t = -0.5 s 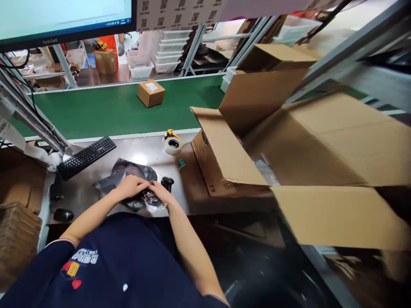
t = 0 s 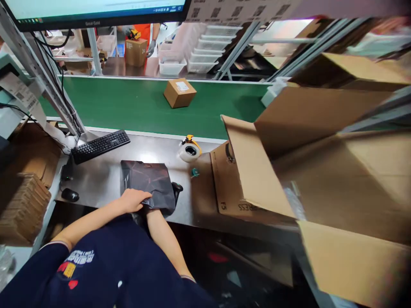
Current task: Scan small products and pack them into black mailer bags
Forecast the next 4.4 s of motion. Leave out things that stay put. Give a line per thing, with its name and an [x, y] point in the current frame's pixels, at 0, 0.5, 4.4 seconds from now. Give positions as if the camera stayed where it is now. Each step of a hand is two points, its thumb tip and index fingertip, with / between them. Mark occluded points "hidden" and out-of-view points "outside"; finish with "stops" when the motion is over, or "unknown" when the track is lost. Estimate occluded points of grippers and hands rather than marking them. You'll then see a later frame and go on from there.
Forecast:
black mailer bag: [148, 184] [140, 177] [138, 186]
left hand: [142, 205]/[152, 198] [122, 187]/[123, 185] [113, 177]/[114, 180]

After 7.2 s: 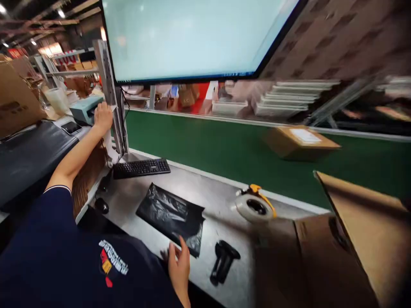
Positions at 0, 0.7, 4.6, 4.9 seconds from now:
small white packet with green tip: hidden hidden outside [396, 258]
left hand: [111, 112]/[111, 110] [155, 210]/[155, 213] outside [314, 237]/[359, 250]
right hand: [172, 240]/[177, 232] [178, 221]/[177, 226] outside outside/[370, 235]

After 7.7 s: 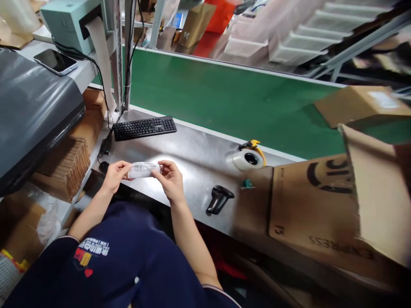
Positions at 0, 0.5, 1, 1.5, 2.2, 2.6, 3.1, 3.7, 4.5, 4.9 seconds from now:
small white packet with green tip: [143, 170] [152, 172] [153, 172] [150, 174] [155, 166] [155, 169] [152, 177] [147, 174] [157, 171] [153, 169]
left hand: [134, 166]/[131, 169] [141, 169]/[137, 170] [142, 178]/[139, 173] [141, 179]/[137, 173] [148, 176]/[144, 166] [144, 170]/[146, 167] [142, 177]/[146, 175] [134, 172]/[131, 165] [149, 173]/[142, 171] [145, 169]/[141, 167]
right hand: [152, 170]/[159, 164] [160, 173]/[168, 169] [159, 175]/[165, 172] [158, 173]/[158, 168] [164, 163]/[165, 158] [167, 164]/[167, 166] [163, 171]/[164, 173] [162, 170]/[163, 172] [172, 175]/[172, 177] [163, 176]/[164, 178]

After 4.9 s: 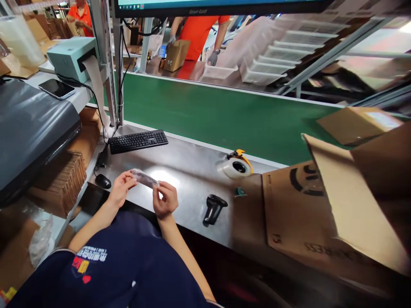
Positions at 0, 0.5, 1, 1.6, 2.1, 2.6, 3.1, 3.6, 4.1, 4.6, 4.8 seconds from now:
small white packet with green tip: [145, 179] [148, 179] [143, 179] [138, 180] [136, 183] [136, 177] [134, 176] [132, 177] [130, 176] [131, 175] [127, 173]
left hand: [137, 179]/[134, 177] [139, 181]/[137, 179] [138, 184]/[133, 183] [132, 185]/[127, 186] [133, 184]/[129, 182] [130, 179]/[126, 177] [137, 184]/[136, 175] [132, 180]/[130, 176] [130, 181]/[125, 181] [132, 184]/[131, 173] [130, 179]/[127, 177]
right hand: [154, 185]/[156, 187] [161, 179]/[163, 182] [157, 177]/[158, 180] [153, 178]/[154, 181] [143, 177]/[145, 172] [142, 172]/[142, 178] [141, 172]/[139, 178] [139, 171]/[136, 178] [136, 169]/[134, 175] stops

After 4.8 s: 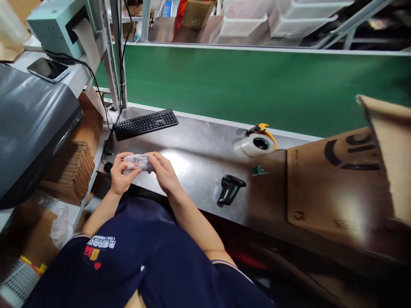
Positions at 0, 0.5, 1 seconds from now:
right hand: [147, 154]/[144, 161] [144, 151]/[140, 158] [137, 150]/[137, 160]

